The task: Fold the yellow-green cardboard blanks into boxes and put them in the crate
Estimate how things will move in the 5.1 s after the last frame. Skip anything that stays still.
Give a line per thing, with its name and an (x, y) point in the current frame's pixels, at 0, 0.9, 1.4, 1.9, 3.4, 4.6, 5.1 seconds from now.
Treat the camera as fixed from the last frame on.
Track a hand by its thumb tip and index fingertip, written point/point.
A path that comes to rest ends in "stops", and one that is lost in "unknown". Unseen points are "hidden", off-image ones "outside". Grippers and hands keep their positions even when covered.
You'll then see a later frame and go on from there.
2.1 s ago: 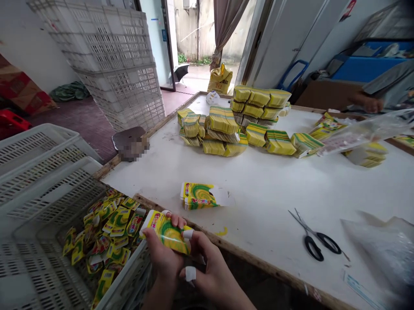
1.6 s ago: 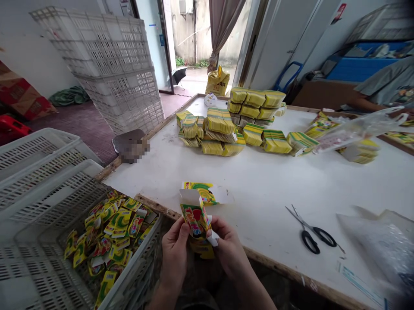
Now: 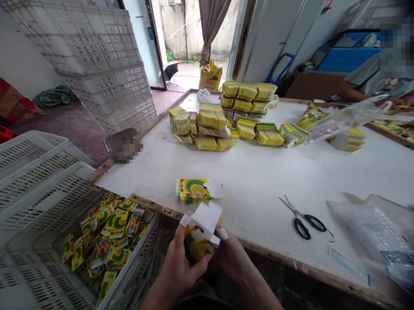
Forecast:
yellow-green cardboard box blank: (200, 236) (202, 233) (197, 233) (136, 212) hidden hidden hidden
yellow-green cardboard box blank: (195, 189) (195, 189) (195, 189) (194, 187) (177, 223) (187, 242) (194, 229)
left hand: (205, 252)/(188, 215) (198, 243)/(193, 213) (191, 245)/(194, 221) (153, 223)/(125, 209) (161, 222)/(177, 208) (141, 220)/(182, 213) (205, 241)/(190, 217)
right hand: (216, 226)/(207, 240) (210, 237)/(200, 212) (211, 242)/(201, 234) (207, 203)/(205, 187) (189, 240)/(185, 234) (215, 233)/(201, 240) (210, 246)/(208, 233)

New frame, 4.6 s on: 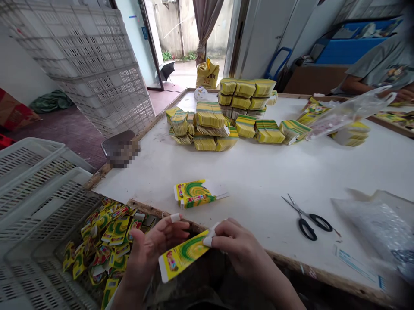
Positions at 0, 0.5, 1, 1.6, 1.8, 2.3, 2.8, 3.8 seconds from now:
yellow-green cardboard box blank: (186, 252) (194, 236) (205, 249) (208, 244) (202, 245) (199, 239) (200, 234) (117, 228)
left hand: (138, 229)/(182, 218) (207, 246)/(190, 221) (216, 261)/(196, 230) (207, 253)/(204, 235) (210, 257)/(204, 224) (197, 249)/(194, 225) (197, 245)/(197, 221) (129, 231)/(109, 220)
right hand: (216, 239)/(202, 248) (212, 253)/(209, 240) (212, 229)/(204, 243) (201, 237)/(200, 232) (199, 257)/(194, 222) (213, 246)/(199, 229) (214, 244)/(198, 222) (212, 199)/(206, 185)

